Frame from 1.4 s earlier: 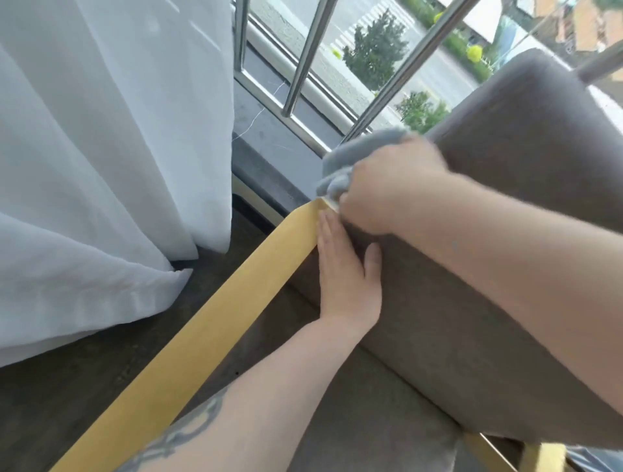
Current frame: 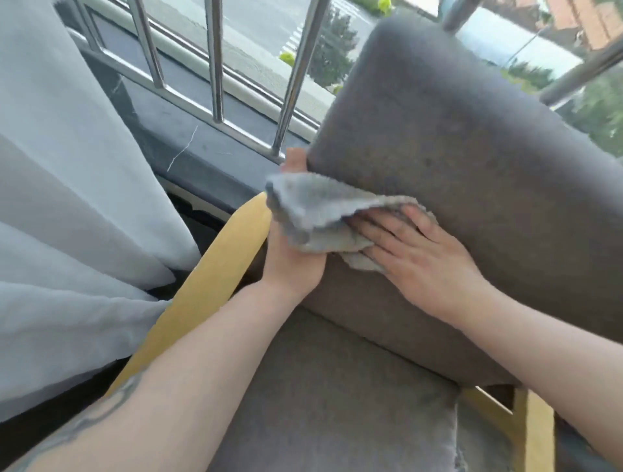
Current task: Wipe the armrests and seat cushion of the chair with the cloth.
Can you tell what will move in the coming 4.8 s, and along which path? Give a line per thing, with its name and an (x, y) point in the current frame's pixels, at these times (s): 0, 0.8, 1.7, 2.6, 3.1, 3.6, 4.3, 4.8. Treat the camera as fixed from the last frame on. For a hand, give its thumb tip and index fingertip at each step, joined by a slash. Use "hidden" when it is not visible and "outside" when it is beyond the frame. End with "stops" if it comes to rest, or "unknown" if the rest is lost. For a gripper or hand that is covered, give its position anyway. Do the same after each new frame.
light blue-gray cleaning cloth: (323, 212) (354, 265) outside (404, 320) (313, 300) (502, 386) (513, 340) (282, 202)
left hand: (327, 214)/(317, 173) (323, 254)/(301, 227) (471, 286)/(459, 243) (388, 271)/(380, 230) (319, 267)/(318, 226) (400, 294)/(433, 266) (369, 243)/(377, 196) (184, 323)/(181, 273)
right hand: (388, 244)/(371, 229) (398, 291)/(390, 276) (574, 335)/(592, 352) unknown

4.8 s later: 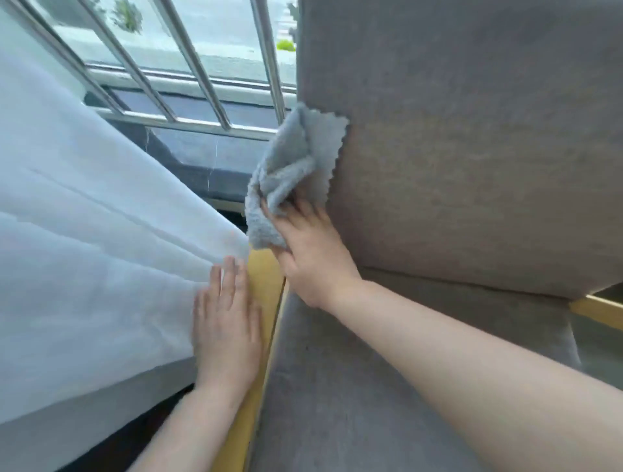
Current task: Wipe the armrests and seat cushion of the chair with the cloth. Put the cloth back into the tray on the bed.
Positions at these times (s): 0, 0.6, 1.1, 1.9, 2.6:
light blue-gray cleaning cloth: (292, 170) (236, 318) (387, 333) outside hidden
left hand: (252, 302)/(237, 264) (233, 416)/(219, 380) (355, 408)/(351, 358) outside unknown
right hand: (275, 239)/(263, 199) (239, 399)/(228, 352) (413, 403)/(393, 364) outside unknown

